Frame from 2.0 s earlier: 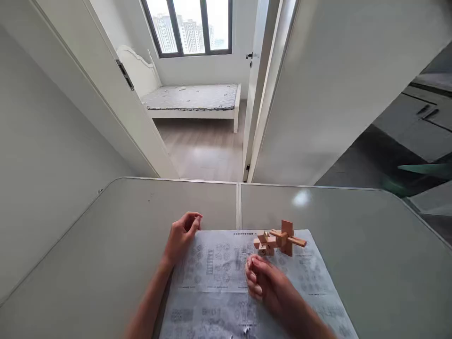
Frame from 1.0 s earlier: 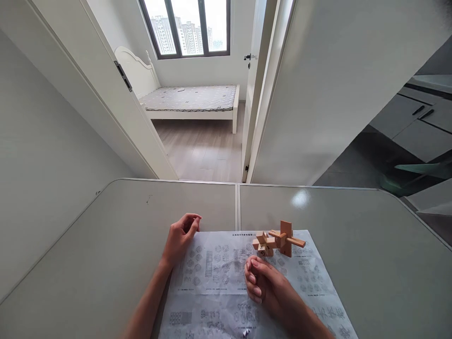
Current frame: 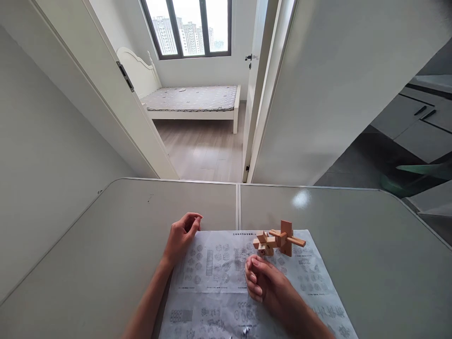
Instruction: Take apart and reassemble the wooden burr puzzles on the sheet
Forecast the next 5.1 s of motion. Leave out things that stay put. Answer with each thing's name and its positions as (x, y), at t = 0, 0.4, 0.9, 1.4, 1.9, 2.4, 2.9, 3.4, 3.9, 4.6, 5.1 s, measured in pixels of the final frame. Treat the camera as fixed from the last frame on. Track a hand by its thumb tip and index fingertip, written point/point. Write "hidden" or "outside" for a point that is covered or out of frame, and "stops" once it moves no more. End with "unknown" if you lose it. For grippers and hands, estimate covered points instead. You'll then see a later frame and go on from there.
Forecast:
reddish-brown slotted wooden slat with side notch: (287, 238) (287, 238) (287, 238) (287, 236) (288, 236) (287, 236) (294, 232) (248, 294) (238, 286) (238, 280) (237, 279)
reddish-brown C-notched wooden slat: (286, 235) (286, 235) (286, 235) (286, 232) (287, 232) (285, 233) (296, 230) (253, 284) (239, 281) (238, 274) (238, 273)
reddish-brown wooden slat with closed slot: (281, 240) (281, 240) (281, 240) (285, 240) (286, 239) (281, 239) (294, 234) (247, 289) (233, 281) stops
left hand: (201, 219)/(202, 222) (201, 219)/(202, 222) (201, 219)/(202, 222) (202, 219)/(202, 221) (202, 219)/(203, 221) (202, 218)/(203, 221) (202, 220)/(203, 222) outside/(260, 267) (240, 319)/(240, 261) (242, 309)/(240, 261) (242, 308)/(240, 261)
right hand: (253, 261)/(251, 270) (252, 261)/(252, 272) (294, 245)/(302, 282) (304, 233)/(312, 269) (310, 231)/(312, 260) (302, 238)/(308, 254) (306, 243)/(317, 263) (267, 299)/(285, 323) (249, 274)/(249, 286) (248, 271)/(246, 273) (248, 271)/(247, 274)

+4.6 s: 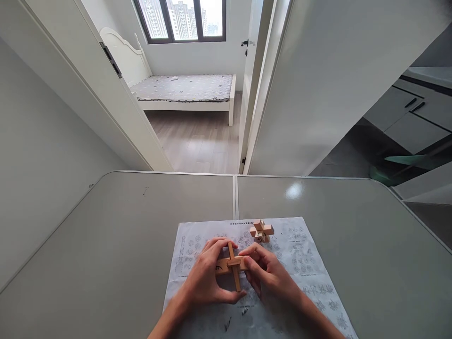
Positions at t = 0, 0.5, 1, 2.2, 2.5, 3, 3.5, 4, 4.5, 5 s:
reddish-brown slotted wooden slat with side notch: (234, 267) (234, 267) (234, 267) (232, 275) (233, 275) (233, 276) (231, 276) (231, 277) (234, 279) (231, 277)
reddish-brown wooden slat with closed slot: (229, 266) (228, 266) (228, 265) (235, 264) (236, 262) (235, 264) (234, 264) (235, 265) (238, 266) (235, 267)
left hand: (239, 294)/(236, 250) (239, 293)/(236, 250) (241, 294)/(236, 249) (237, 306)/(231, 239) (235, 296)/(231, 244) (236, 295)/(231, 247) (237, 297)/(230, 247) (236, 298)/(231, 248) (241, 302)/(235, 252) (237, 300)/(229, 246)
right hand: (245, 259)/(242, 261) (245, 259)/(243, 262) (246, 258)/(244, 260) (242, 268)/(249, 274) (244, 266)/(251, 273) (244, 268)/(252, 276) (241, 268)/(247, 275) (234, 283)/(232, 281) (238, 280)/(235, 281) (237, 281)/(238, 287)

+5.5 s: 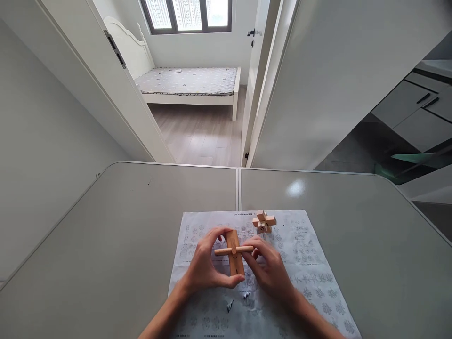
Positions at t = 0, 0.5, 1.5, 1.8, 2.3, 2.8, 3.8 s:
reddish-brown slotted wooden slat with side notch: (235, 261) (235, 263) (239, 263) (237, 259) (215, 238) (200, 231) (196, 233)
reddish-brown C-notched wooden slat: (234, 250) (244, 254) (235, 245) (233, 242) (243, 230) (238, 233) (237, 249)
reddish-brown wooden slat with closed slot: (238, 250) (227, 255) (245, 251) (244, 247) (250, 237) (246, 241) (243, 257)
left hand: (240, 275)/(230, 232) (248, 294)/(240, 234) (254, 282)/(242, 235) (250, 275)/(239, 232) (226, 253)/(215, 216) (210, 236)/(198, 212) (227, 244)/(227, 254)
right hand: (245, 252)/(240, 251) (242, 261)/(244, 273) (243, 260)/(239, 268) (245, 257)/(242, 265) (252, 245)/(250, 256) (249, 249)/(248, 257) (257, 270)/(240, 248)

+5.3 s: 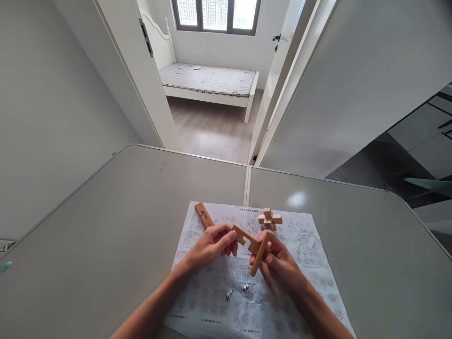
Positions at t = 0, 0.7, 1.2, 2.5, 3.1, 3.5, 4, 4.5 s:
reddish-brown C-notched wooden slat: (247, 239) (247, 239) (249, 242) (197, 229) (195, 227) (197, 222) stops
reddish-brown wooden slat with closed slot: (260, 254) (263, 252) (272, 253) (212, 216) (212, 217) (216, 215) stops
pale notched wooden bar: (270, 219) (270, 219) (270, 219) (270, 219) (270, 219) (270, 219) (272, 218) (250, 287)
pale wooden bar with narrow notches: (268, 222) (268, 222) (268, 222) (268, 222) (268, 222) (268, 222) (271, 221) (246, 293)
pale wooden bar with wide notch: (268, 216) (268, 216) (268, 216) (268, 216) (268, 216) (268, 216) (272, 215) (251, 284)
left hand: (238, 233)/(234, 246) (237, 232)/(235, 244) (239, 237)/(235, 248) (188, 214)/(183, 226) (184, 221)/(181, 232) (186, 219)/(181, 229) (187, 220)/(181, 229) outside/(266, 268)
right hand: (267, 257)/(256, 248) (267, 241)/(255, 245) (272, 242)/(259, 243) (213, 214)/(213, 215) (216, 221)/(216, 220) (241, 221)/(237, 232) (269, 221)/(266, 230) (276, 302)/outside

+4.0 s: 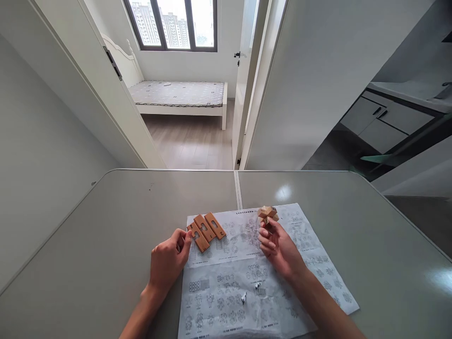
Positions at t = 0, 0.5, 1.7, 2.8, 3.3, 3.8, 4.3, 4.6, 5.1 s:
pale notched wooden bar: (268, 215) (263, 283) (273, 297) (280, 299) (296, 305) (270, 277) (279, 277) stops
pale wooden bar with narrow notches: (267, 218) (259, 290) (255, 304) (257, 307) (245, 291) (236, 285) (256, 304) (256, 307) (250, 288)
pale wooden bar with wide notch: (267, 212) (262, 279) (256, 286) (257, 284) (245, 281) (234, 272) (256, 290) (255, 297) (281, 297)
left hand: (189, 235)/(185, 246) outside/(272, 260) (291, 326)/(260, 298) (287, 317)/(266, 304) (258, 288)/(249, 296) (260, 309)/(236, 267) outside/(260, 286) outside/(259, 287) (262, 315)/(256, 277)
right hand: (266, 217)/(265, 227) (288, 285)/(301, 334) (279, 310)/(294, 327) (274, 336)/(275, 271) (294, 306)/(284, 276) (270, 294)/(263, 258) (276, 300)/(272, 298) (277, 305)/(269, 310) (300, 301)/(300, 317)

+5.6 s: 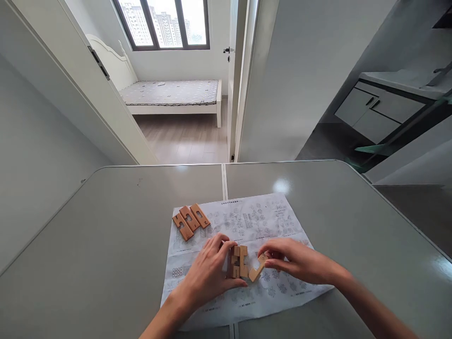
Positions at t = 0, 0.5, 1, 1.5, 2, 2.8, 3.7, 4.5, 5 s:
pale notched wooden bar: (244, 261) (244, 263) (245, 262) (197, 258) (173, 238) stops
pale wooden bar with narrow notches: (235, 262) (236, 265) (236, 266) (188, 264) (166, 245) stops
pale wooden bar with wide notch: (258, 267) (251, 265) (252, 265) (202, 257) (178, 233) stops
left hand: (244, 288)/(238, 249) (248, 292)/(246, 249) (248, 288)/(250, 252) (201, 270)/(196, 244) (183, 243)/(168, 231) (159, 204)/(159, 207) (160, 207)/(160, 211) stops
right hand: (264, 262)/(260, 263) (253, 253)/(248, 250) (251, 245)/(249, 249) (257, 241)/(253, 248) (259, 242)/(255, 249) (259, 245)/(255, 252) stops

